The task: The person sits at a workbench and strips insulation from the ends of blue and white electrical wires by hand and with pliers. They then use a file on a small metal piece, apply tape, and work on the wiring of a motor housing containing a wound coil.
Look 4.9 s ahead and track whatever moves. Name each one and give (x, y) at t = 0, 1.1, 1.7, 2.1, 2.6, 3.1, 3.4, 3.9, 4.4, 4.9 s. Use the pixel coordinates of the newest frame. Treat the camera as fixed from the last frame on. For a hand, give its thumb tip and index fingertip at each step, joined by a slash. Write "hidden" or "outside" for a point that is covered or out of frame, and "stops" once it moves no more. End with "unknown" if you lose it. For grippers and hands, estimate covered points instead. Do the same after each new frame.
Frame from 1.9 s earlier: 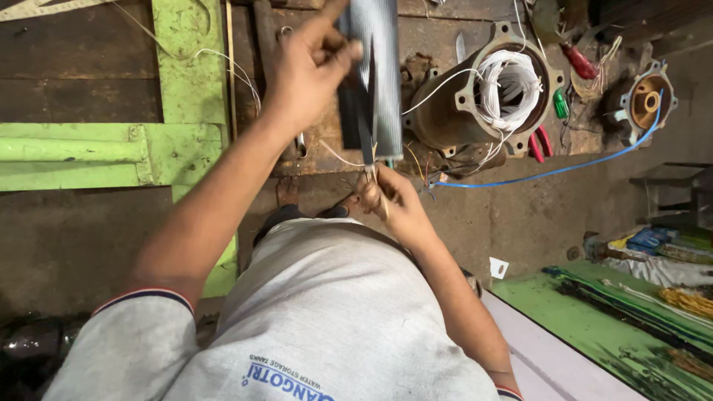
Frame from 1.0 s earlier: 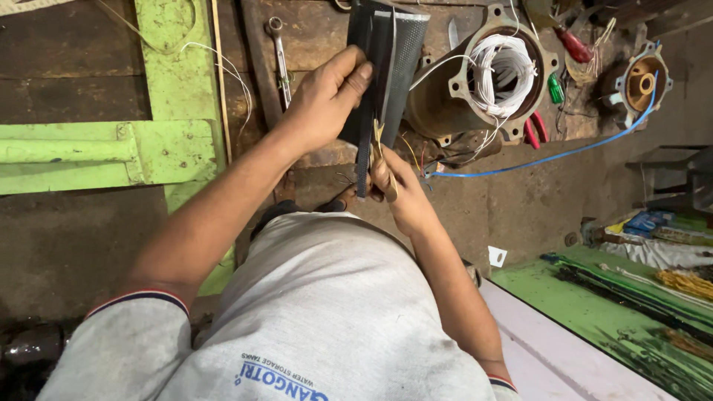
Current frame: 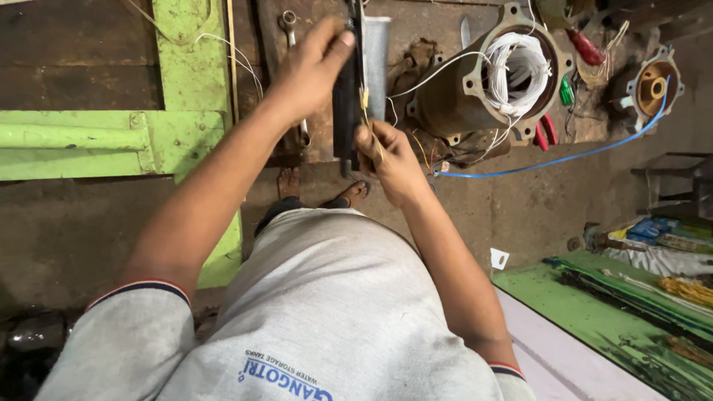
brass-handled scissors: (363, 89) (357, 136) (365, 126) (349, 112) (335, 108) stops
wide black rubber tape sheet: (359, 84) (315, 62) stops
narrow black tape strip: (353, 95) (320, 35) (331, 65) (301, 73) (371, 164) (474, 225) (520, 252) (521, 261) (505, 256) (501, 216)
narrow black tape strip: hidden hidden (408, 70) (365, 74) stops
left hand: (347, 37)/(344, 39) (310, 37)/(303, 27) (326, 65)/(319, 58) (296, 72)/(293, 69) (376, 166)/(371, 156) (493, 231)/(478, 230) (516, 255)/(513, 251) (521, 269)/(513, 258) (502, 258)/(503, 249) (477, 211)/(473, 200)
right hand: (361, 133)/(363, 151) (361, 179)/(356, 182) (354, 167)/(354, 172) (348, 148)/(346, 161) (401, 181)/(393, 173) (523, 243)/(534, 235) (525, 258)/(530, 249) (516, 266)/(519, 251) (506, 253)/(518, 250) (521, 225)/(519, 228)

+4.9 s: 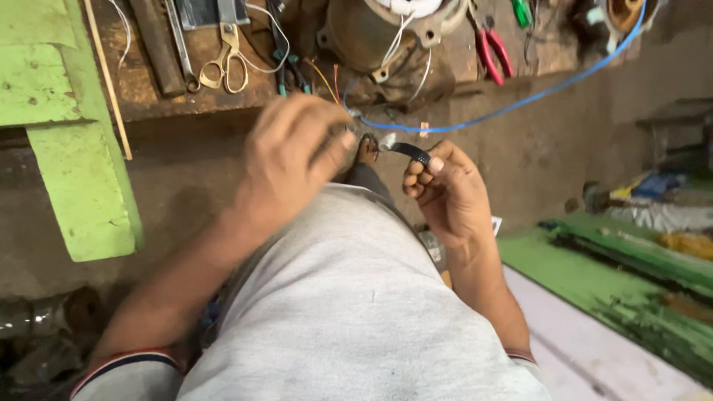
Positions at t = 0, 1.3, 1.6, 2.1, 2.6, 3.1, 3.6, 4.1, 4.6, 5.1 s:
narrow black tape strip: (411, 151) (432, 108) (413, 116) (395, 123) (417, 139) (404, 119) (391, 126) (381, 109) (369, 92) (363, 84)
long blue cable: (518, 101) (518, 101) (518, 101) (518, 101) (518, 101) (518, 101) (532, 102) (526, 104) (534, 103) (551, 95)
pair of white lead wires: (394, 42) (394, 42) (394, 42) (394, 42) (394, 42) (381, 21) (388, 35) (391, 40) hidden hidden
left hand: (356, 139)/(346, 124) (431, 142)/(433, 121) (414, 141)/(407, 132) (372, 113)/(371, 116) (395, 90)/(378, 75) (368, 50)/(360, 44) (361, 101)/(358, 87) (357, 99)/(349, 85) (355, 97)/(349, 88) (357, 99)/(349, 94)
right hand: (434, 160)/(433, 164) (432, 134)/(436, 131) (423, 143)/(428, 137) (445, 142)/(446, 138) (416, 122)/(416, 99) (410, 119)/(409, 103) (376, 101)/(374, 99) (363, 95)/(364, 95) (385, 78)/(376, 68) (362, 62)/(365, 47)

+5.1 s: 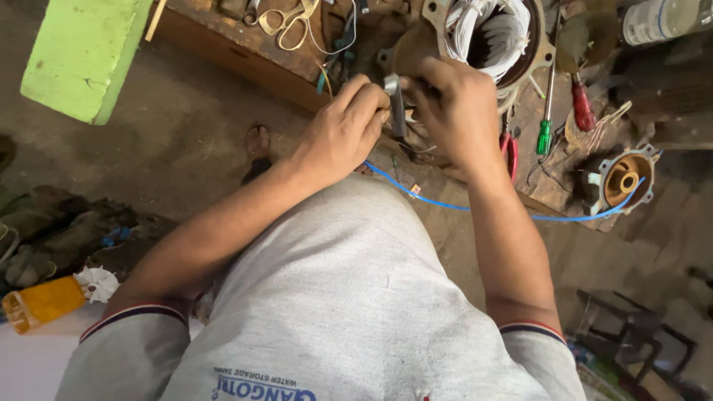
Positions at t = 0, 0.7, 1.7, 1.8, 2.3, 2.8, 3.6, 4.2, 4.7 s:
narrow black tape strip: (397, 106) (401, 128) (400, 117) (391, 123) (408, 102) (392, 139) (406, 121) (412, 103) (408, 97)
long blue cable: (533, 218) (517, 216) (517, 219) (517, 220) (530, 220) (521, 215) (514, 216) (528, 215) (534, 215)
left hand: (385, 114)/(381, 105) (391, 118)/(398, 110) (387, 115)/(392, 107) (382, 114)/(386, 102) (397, 115)/(396, 102) (384, 115)/(386, 102) (386, 119)/(390, 107) (402, 115)/(399, 102) (390, 121)/(390, 105)
right hand: (407, 87)/(417, 77) (412, 113)/(412, 96) (405, 119)/(407, 109) (405, 116)/(404, 112) (409, 87)/(422, 80) (410, 106)/(416, 101) (404, 123)/(406, 121) (416, 90)/(429, 64) (422, 91)/(421, 75)

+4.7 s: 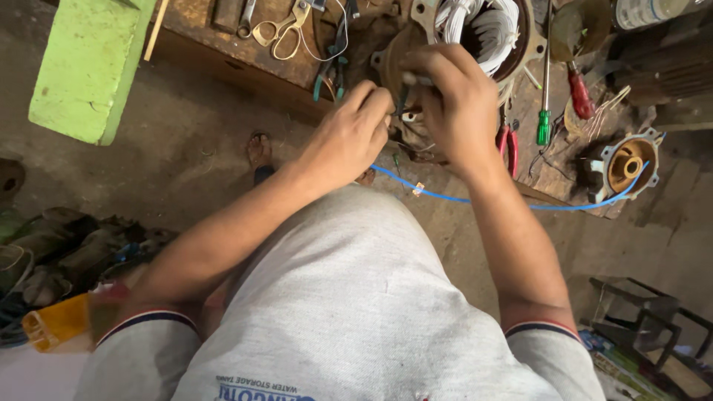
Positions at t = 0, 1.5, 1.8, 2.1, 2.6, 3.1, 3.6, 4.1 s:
narrow black tape strip: (402, 98) (402, 122) (405, 88) (392, 89) (398, 91) (401, 110) (399, 87) (396, 112)
pair of white lead wires: hidden (453, 82) hidden hidden hidden hidden hidden (427, 102)
left hand: (386, 123)/(385, 107) (393, 118)/(400, 113) (388, 125)/(392, 109) (401, 122)/(398, 99) (385, 117)/(388, 101) (399, 117)/(393, 109) (389, 124)/(390, 104) (402, 121)/(397, 111)
right hand: (416, 91)/(413, 76) (412, 118)/(415, 92) (416, 79)/(417, 58) (401, 73)/(413, 53) (420, 96)/(414, 85) (424, 104)/(422, 83) (425, 91)/(414, 77) (428, 105)/(426, 84)

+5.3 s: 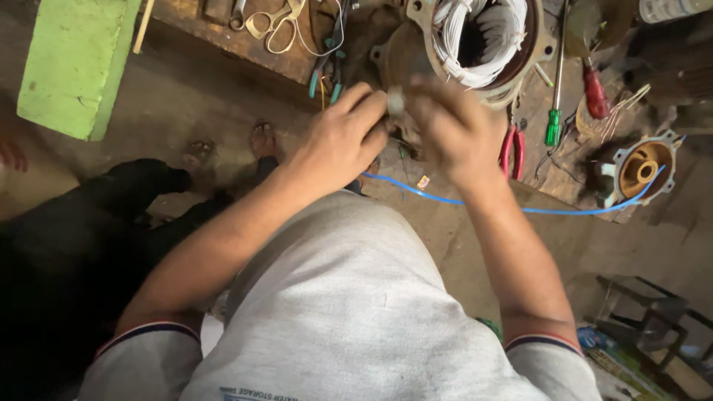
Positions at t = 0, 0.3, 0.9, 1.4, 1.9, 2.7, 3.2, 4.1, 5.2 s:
narrow black tape strip: (394, 107) (389, 79) (405, 101) (393, 110) (401, 93) (408, 115) (405, 104) stops
long blue cable: (531, 211) (545, 217) (539, 220) (531, 218) (547, 222) (528, 222) (534, 216) (527, 223) (522, 219)
left hand: (386, 125)/(385, 112) (389, 128)/(395, 102) (384, 123)/(384, 108) (399, 120)/(394, 108) (377, 118)/(388, 104) (387, 115)/(390, 101) (397, 115)/(397, 100) (402, 110)/(401, 93) (396, 107)/(397, 98)
right hand: (409, 107)/(409, 98) (396, 72)/(401, 58) (419, 92)/(417, 80) (426, 103)/(426, 81) (412, 80)/(407, 66) (417, 104)/(415, 98) (429, 70)/(433, 55) (455, 70)/(457, 62) (431, 105)/(438, 102)

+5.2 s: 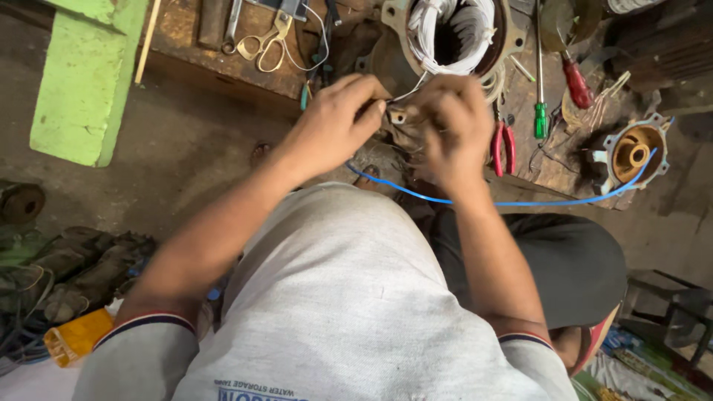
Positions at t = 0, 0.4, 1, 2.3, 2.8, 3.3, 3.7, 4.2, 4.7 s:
narrow black tape strip: (388, 101) (398, 92) (389, 101) (397, 94) (391, 109) (386, 107) (382, 106) (375, 114) (370, 115)
long blue cable: (513, 204) (547, 203) (517, 202) hidden hidden hidden hidden (371, 150) (474, 198)
left hand: (381, 108)/(381, 100) (385, 114)/(388, 91) (383, 112)/(380, 98) (382, 102)/(389, 87) (393, 96)/(392, 106) (401, 98)/(387, 104) (404, 109)/(386, 104) (349, 135)/(341, 120) (344, 136)/(346, 129)
right hand: (413, 102)/(419, 99) (402, 74)/(406, 58) (406, 90)/(409, 80) (405, 82)/(409, 67) (394, 131)/(407, 109) (402, 114)/(403, 120) (386, 226)/(390, 219) (478, 77)/(488, 61) (414, 172)/(410, 167)

